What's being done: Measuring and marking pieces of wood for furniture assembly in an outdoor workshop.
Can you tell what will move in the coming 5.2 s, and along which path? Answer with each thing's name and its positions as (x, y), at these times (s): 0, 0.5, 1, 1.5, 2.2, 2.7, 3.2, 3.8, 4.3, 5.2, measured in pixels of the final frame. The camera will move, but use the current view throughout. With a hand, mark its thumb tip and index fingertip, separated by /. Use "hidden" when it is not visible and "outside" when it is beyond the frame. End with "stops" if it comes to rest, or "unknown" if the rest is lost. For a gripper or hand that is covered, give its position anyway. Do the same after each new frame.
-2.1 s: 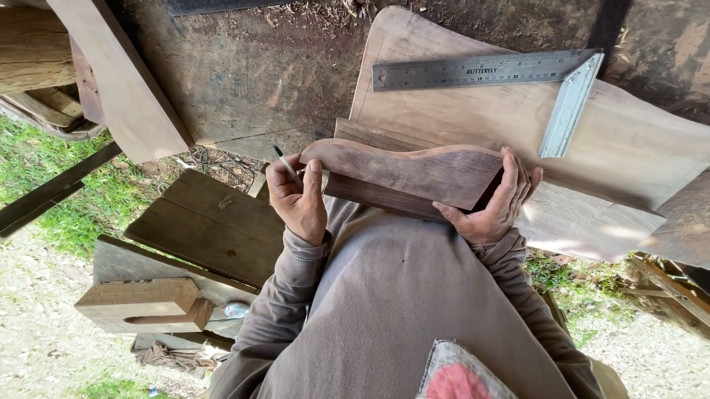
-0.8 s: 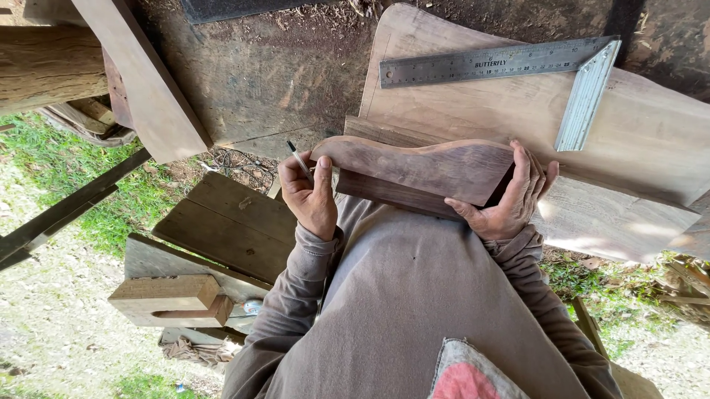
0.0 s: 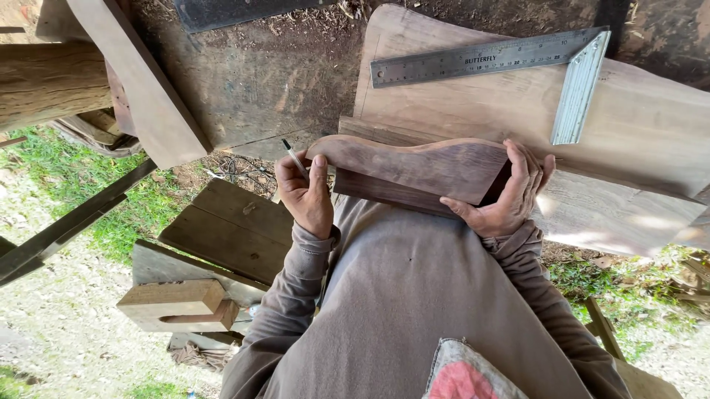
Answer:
curved wooden piece: (417, 164) (417, 165) (418, 167) (419, 168) (464, 195) (458, 198) (461, 195) stops
dark rectangular wooden board: (397, 193) (398, 193) (398, 195) (401, 197) (428, 209) (423, 208) (432, 207) (435, 211) stops
white pen with black tip: (295, 158) (296, 157) (299, 156) (302, 156) (357, 174) (359, 171) (362, 174) (359, 177) (354, 180) (353, 182)
left hand: (318, 159)/(307, 155) (319, 157)/(307, 152) (320, 158)/(308, 152) (322, 158)/(309, 154) (362, 174)/(356, 161) (363, 171)/(359, 158) (368, 170)/(364, 158) (367, 175)/(362, 163) (359, 177)/(358, 165) (361, 177)/(356, 166)
right hand: (442, 199)/(511, 145) (440, 200)/(509, 148) (440, 202)/(509, 151) (442, 202)/(508, 152) (479, 224)/(550, 188) (477, 236)/(544, 200) (485, 231)/(550, 195) (494, 228)/(564, 184) stops

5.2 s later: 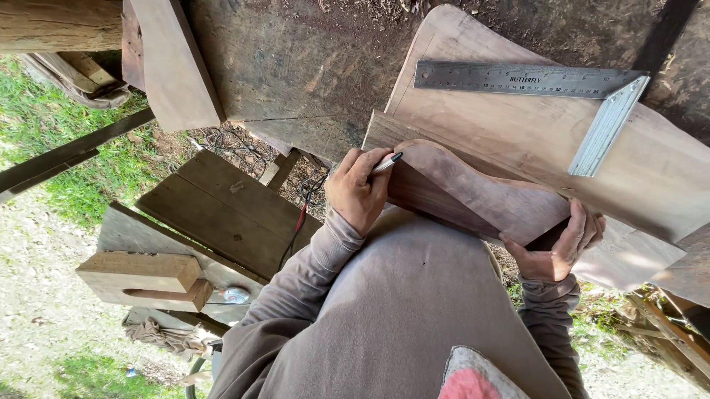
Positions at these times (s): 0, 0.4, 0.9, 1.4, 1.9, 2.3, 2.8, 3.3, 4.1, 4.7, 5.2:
curved wooden piece: (484, 194) (485, 195) (486, 197) (487, 195) (487, 195) (488, 197) (490, 195) (489, 196) (497, 199) (493, 198) (495, 203)
dark rectangular wooden board: (449, 211) (451, 210) (454, 212) (454, 212) (453, 212) (454, 213) (456, 211) (456, 212) (462, 212) (461, 217) (461, 223)
left hand: (390, 162)/(388, 150) (390, 162)/(390, 151) (396, 164)/(391, 155) (397, 163)/(393, 154) (392, 164)/(387, 153) (397, 163)/(392, 153) (399, 166)/(395, 151) (403, 164)/(397, 153) (409, 167)/(404, 156) (400, 161)/(397, 157) (402, 160)/(400, 154)
right hand: (501, 233)/(575, 201) (501, 234)/(575, 204) (503, 234)/(578, 203) (504, 234)/(581, 205) (505, 233)/(581, 203) (504, 234)/(581, 205) (505, 232)/(583, 204) (503, 233)/(581, 204) (512, 236)/(590, 207) (511, 231)/(585, 208) (510, 236)/(586, 216)

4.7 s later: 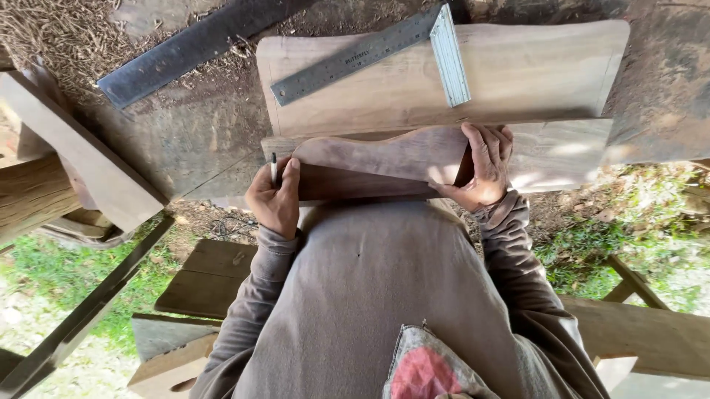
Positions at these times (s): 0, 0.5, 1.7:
curved wooden piece: (388, 155) (393, 159) (373, 173)
dark rectangular wooden board: (372, 184) (374, 189) (454, 201)
white pen with black tip: (274, 171) (274, 165) (341, 194)
left hand: (292, 162)/(293, 160) (293, 160)/(293, 157) (338, 204)/(333, 162)
right hand: (431, 176)/(466, 126) (432, 181)/(470, 132) (473, 204)/(519, 182)

